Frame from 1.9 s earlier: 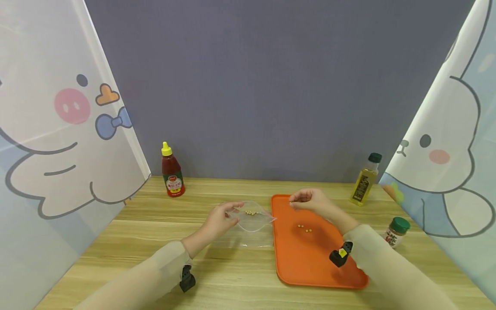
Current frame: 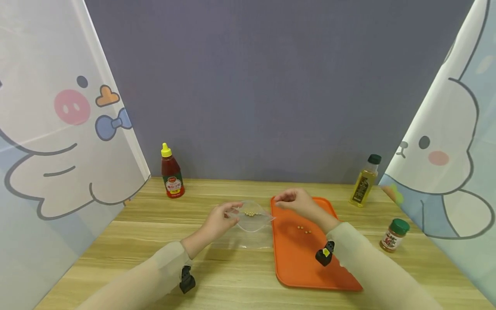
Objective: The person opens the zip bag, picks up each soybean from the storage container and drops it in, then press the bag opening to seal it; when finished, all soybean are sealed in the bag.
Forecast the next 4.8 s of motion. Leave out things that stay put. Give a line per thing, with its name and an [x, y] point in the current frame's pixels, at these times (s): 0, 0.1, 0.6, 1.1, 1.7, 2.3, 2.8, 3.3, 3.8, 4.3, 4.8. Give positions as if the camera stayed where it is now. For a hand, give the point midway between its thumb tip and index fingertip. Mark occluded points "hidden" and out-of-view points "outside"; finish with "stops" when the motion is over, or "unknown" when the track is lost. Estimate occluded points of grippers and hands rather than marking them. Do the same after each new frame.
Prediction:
small yellow soybean: [310, 232] [310, 232] [310, 232] [310, 232] [310, 232] [309, 232] [309, 217] [293, 203] [268, 199] [251, 205] hidden
right hand: [275, 206] [278, 207] [296, 214] [307, 221] [312, 235] [310, 237] [309, 219] [293, 206] [267, 202] [249, 208] [253, 207]

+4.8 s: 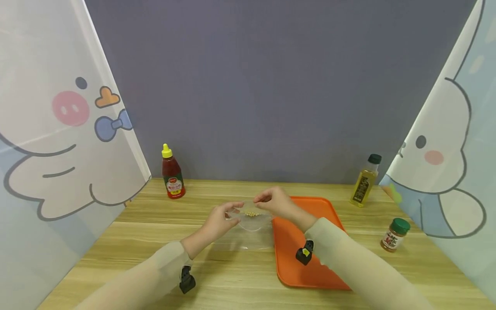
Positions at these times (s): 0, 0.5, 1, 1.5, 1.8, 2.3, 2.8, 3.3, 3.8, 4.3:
small yellow soybean: [307, 232] [307, 232] [307, 232] [307, 232] [307, 232] [307, 233] [309, 230] [299, 210] [279, 203] [256, 205]
right hand: [253, 207] [272, 205] [293, 213] [309, 231] [308, 238] [309, 239] [310, 234] [299, 212] [279, 207] [255, 209]

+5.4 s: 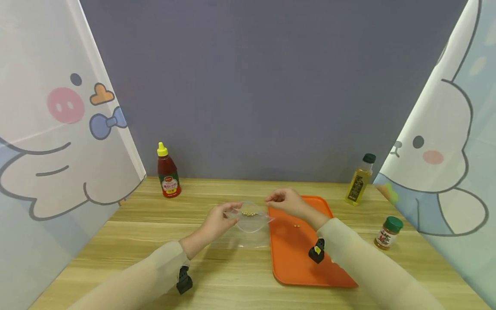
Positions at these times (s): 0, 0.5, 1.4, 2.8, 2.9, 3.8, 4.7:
small yellow soybean: [298, 226] [298, 226] [298, 226] [290, 207] [284, 205] [250, 209] hidden
right hand: [266, 207] [286, 215] [300, 231] [289, 211] [283, 210] [249, 214] [264, 207]

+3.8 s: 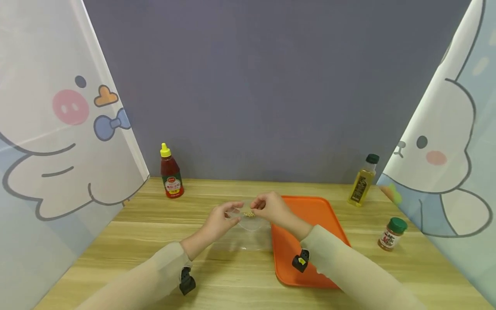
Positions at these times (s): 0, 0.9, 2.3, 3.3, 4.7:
small yellow soybean: [298, 227] [298, 227] [297, 227] [301, 227] [257, 206]
right hand: [251, 214] [266, 207] [298, 230] [301, 231] [255, 209]

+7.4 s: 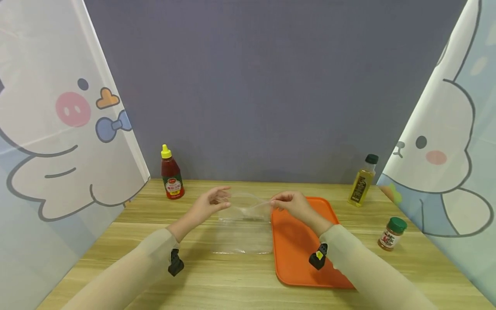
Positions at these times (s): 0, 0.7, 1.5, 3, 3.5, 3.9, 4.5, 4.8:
left hand: [229, 198] [219, 197] [218, 194] [268, 199] [266, 200] [262, 198] [257, 197] [253, 197]

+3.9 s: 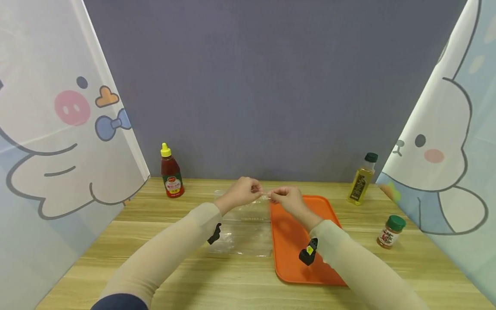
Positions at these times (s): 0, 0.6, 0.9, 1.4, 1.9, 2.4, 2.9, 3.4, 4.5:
left hand: [262, 197] [256, 196] [253, 195] [246, 196] [237, 196] [228, 195] [223, 196] [220, 196] [212, 195]

